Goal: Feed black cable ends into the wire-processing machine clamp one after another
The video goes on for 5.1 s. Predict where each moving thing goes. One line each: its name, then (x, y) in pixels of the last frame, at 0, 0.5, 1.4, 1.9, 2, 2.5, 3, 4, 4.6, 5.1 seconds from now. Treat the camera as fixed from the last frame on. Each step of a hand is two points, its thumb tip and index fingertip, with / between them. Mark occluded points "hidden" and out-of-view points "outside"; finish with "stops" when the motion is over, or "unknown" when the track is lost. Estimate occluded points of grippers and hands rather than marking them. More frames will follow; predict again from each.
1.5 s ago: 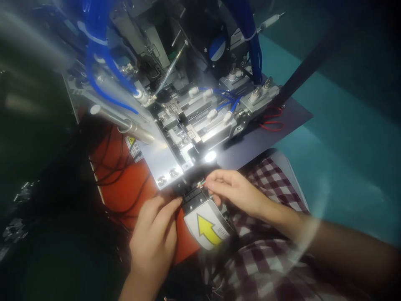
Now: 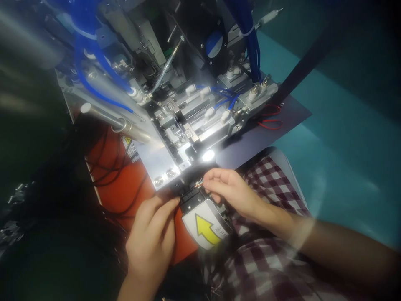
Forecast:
black cable with stripped end: (185, 196) (185, 196) (179, 203) (156, 234) (155, 237) (152, 239) (151, 235) (151, 245) (156, 236) (153, 238)
left hand: (169, 210)/(178, 202) (168, 210)/(178, 201) (167, 212)/(178, 202) (148, 226)/(157, 219) (144, 228)/(158, 221) (146, 227)/(162, 217) (145, 227)/(163, 216) (146, 227)/(162, 216) (148, 225)/(163, 215) (149, 223)/(163, 214)
right hand: (202, 184)/(205, 190) (204, 178)/(206, 187) (199, 179)/(204, 189) (199, 181)/(203, 189) (199, 181)/(203, 190) (198, 179)/(206, 192) (198, 183)/(205, 191) (201, 189)/(204, 186) (198, 183)/(203, 189) (196, 193)/(200, 191)

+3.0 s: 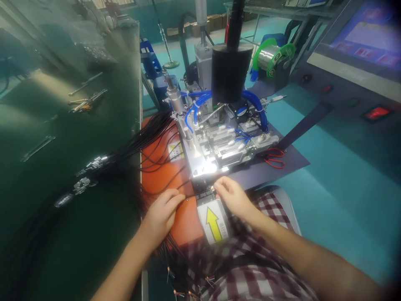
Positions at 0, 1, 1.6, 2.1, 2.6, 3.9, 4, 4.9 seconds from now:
black cable with stripped end: (190, 196) (190, 200) (191, 198) (190, 198) (190, 199) (187, 188) stops
left hand: (175, 202)/(186, 200) (175, 202)/(186, 200) (177, 202)/(186, 200) (177, 202)/(186, 200) (176, 203)/(185, 202) (173, 195)/(181, 191) (173, 195)/(181, 191) (174, 191)/(182, 187)
right hand: (215, 185)/(218, 192) (217, 187)/(219, 188) (215, 185)/(217, 190) (213, 190)/(215, 190) (238, 192)/(240, 199) (248, 218)/(250, 223) (248, 221)/(251, 226) (235, 248)/(243, 253)

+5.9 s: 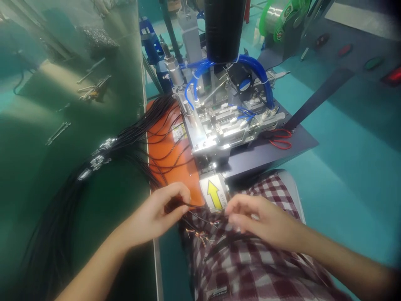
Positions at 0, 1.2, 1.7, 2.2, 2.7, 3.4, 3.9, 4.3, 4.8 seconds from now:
black cable with stripped end: (193, 209) (201, 181) (200, 180) (199, 185) (204, 191) (198, 180) (193, 179) (193, 180) (196, 181)
left hand: (187, 206)/(187, 208) (208, 184)/(207, 182) (202, 182)/(200, 183) (203, 186)/(201, 189) (206, 192)/(204, 193) (201, 181)/(197, 187) (194, 179)/(192, 183) (194, 178)/(195, 183) (199, 180)/(199, 184)
right hand: (231, 218)/(227, 219) (210, 181)/(212, 182) (203, 186)/(207, 188) (207, 186)/(211, 188) (211, 192)/(216, 196) (208, 172)/(205, 178) (196, 182)/(200, 186) (197, 186)/(201, 192) (201, 188)/(206, 193)

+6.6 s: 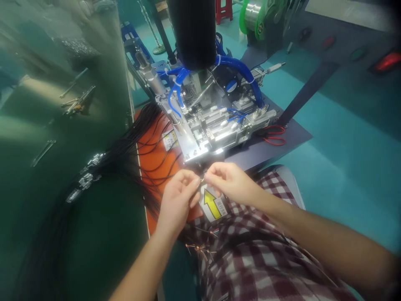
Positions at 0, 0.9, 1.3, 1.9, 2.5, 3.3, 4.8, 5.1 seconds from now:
left hand: (201, 179)/(196, 185) (196, 180)/(199, 177) (194, 182)/(200, 178) (194, 181)/(202, 176) (194, 180)/(201, 175) (189, 181)/(198, 177) stops
right hand: (205, 178)/(211, 185) (209, 170)/(211, 175) (210, 168)/(214, 174) (210, 169)/(214, 173) (211, 169)/(214, 173) (212, 168)/(214, 173) (213, 168)/(215, 172) (215, 168)/(215, 173)

